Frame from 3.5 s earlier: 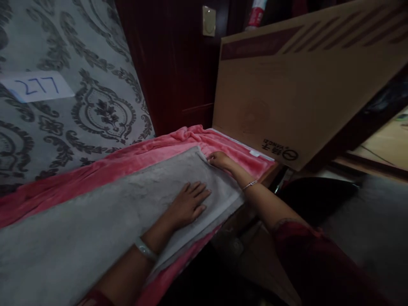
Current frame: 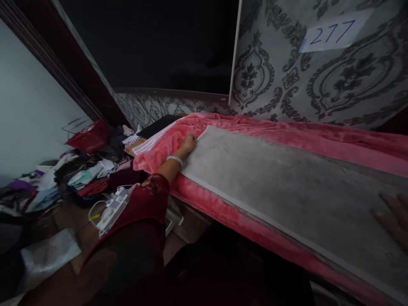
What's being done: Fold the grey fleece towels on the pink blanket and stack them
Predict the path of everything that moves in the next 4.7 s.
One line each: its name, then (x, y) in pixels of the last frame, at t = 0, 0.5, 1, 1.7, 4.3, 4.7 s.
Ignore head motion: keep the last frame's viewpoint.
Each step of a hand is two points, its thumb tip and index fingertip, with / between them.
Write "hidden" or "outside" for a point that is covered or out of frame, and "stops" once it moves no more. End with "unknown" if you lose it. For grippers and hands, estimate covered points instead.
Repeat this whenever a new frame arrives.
grey fleece towel: (287, 187) (295, 186) (297, 188) (261, 167) (296, 181) (296, 181)
left hand: (197, 142)/(197, 142) (192, 150)/(189, 154) (188, 152)/(185, 154) (186, 153)/(185, 155) unknown

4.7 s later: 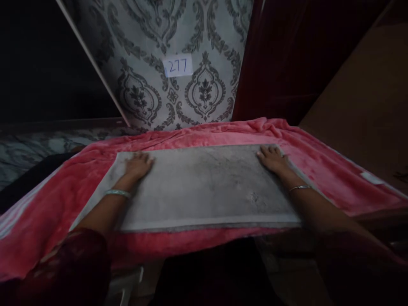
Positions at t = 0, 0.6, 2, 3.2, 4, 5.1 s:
right hand: (254, 153)/(257, 148) (231, 215)/(222, 197) (213, 215)/(204, 206) (192, 194)/(187, 178) (235, 194)/(224, 183) (278, 188)/(276, 178)

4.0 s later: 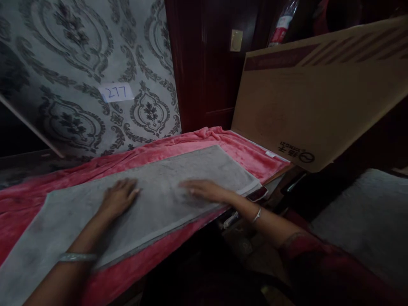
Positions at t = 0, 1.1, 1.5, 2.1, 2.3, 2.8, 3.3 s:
left hand: (137, 190)/(136, 182) (163, 247)/(172, 226) (218, 226)/(216, 206) (219, 227)/(217, 207) (220, 227)/(217, 206) (220, 229)/(217, 207) (220, 233)/(218, 210)
right hand: (187, 193)/(179, 188) (223, 179)/(221, 172) (212, 194)/(208, 193) (212, 195)/(207, 195) (209, 189)/(207, 191) (207, 185)/(206, 189) (194, 192)/(190, 179)

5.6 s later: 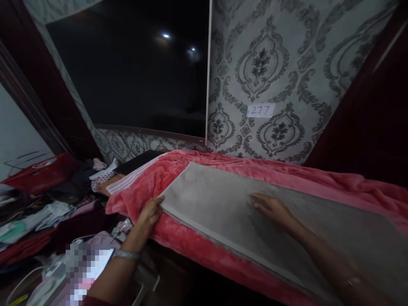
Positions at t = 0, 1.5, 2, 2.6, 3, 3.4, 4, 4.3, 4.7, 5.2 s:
grey fleece towel: (271, 217) (240, 203) (306, 231) (313, 234) (315, 235) (318, 233) (310, 228) stops
left hand: (165, 197)/(166, 192) (189, 191)/(189, 189) (253, 253)/(271, 250) (269, 249)/(283, 249) (276, 259)/(287, 254) (281, 261)/(293, 256) (238, 198)/(240, 190) (246, 189)/(251, 184) (248, 180)/(251, 175) (243, 204)/(246, 192)
right hand: (254, 203)/(248, 197) (218, 151)/(218, 149) (270, 179)/(265, 178) (272, 182)/(268, 175) (273, 183)/(269, 176) (269, 181)/(269, 172) (242, 203)/(244, 189) (236, 231)/(228, 209) (236, 231)/(229, 208) (254, 191)/(247, 181)

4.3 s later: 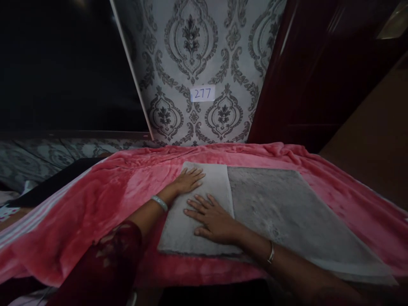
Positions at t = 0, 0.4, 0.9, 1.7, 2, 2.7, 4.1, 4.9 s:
grey fleece towel: (252, 211) (252, 211) (252, 211) (252, 211) (252, 211) (252, 211) (242, 204) (220, 207)
left hand: (200, 183)/(205, 176) (203, 172)/(206, 166) (198, 200)/(201, 187) (203, 213)/(209, 203) (197, 207)/(203, 204) (195, 182)/(197, 172) (231, 187)/(235, 183) (218, 182)/(218, 173)
right hand: (191, 236)/(183, 213) (192, 236)/(183, 211) (207, 184)/(200, 175) (208, 185)/(207, 172) (203, 197)/(204, 184) (202, 239)/(193, 215) (329, 193)/(315, 194) (221, 243)/(213, 227)

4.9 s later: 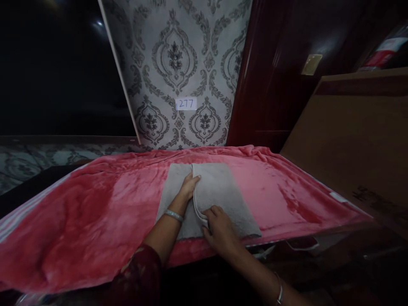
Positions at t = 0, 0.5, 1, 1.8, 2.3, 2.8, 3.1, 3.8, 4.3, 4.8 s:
left hand: (203, 178)/(203, 171) (188, 172)/(186, 165) (186, 176)/(186, 162) (184, 176)/(187, 168) (197, 192)/(196, 181) (198, 211)/(198, 196) (196, 233)/(197, 208) (191, 233)/(196, 208) (226, 231)/(226, 210) (235, 244)/(239, 216)
right hand: (207, 227)/(200, 216) (189, 230)/(179, 221) (187, 226)/(177, 224) (177, 229)/(172, 230) (197, 228)/(188, 210) (205, 203)/(194, 197) (186, 200)/(175, 193) (182, 167)/(180, 162) (205, 190)/(197, 184) (204, 171)/(199, 166)

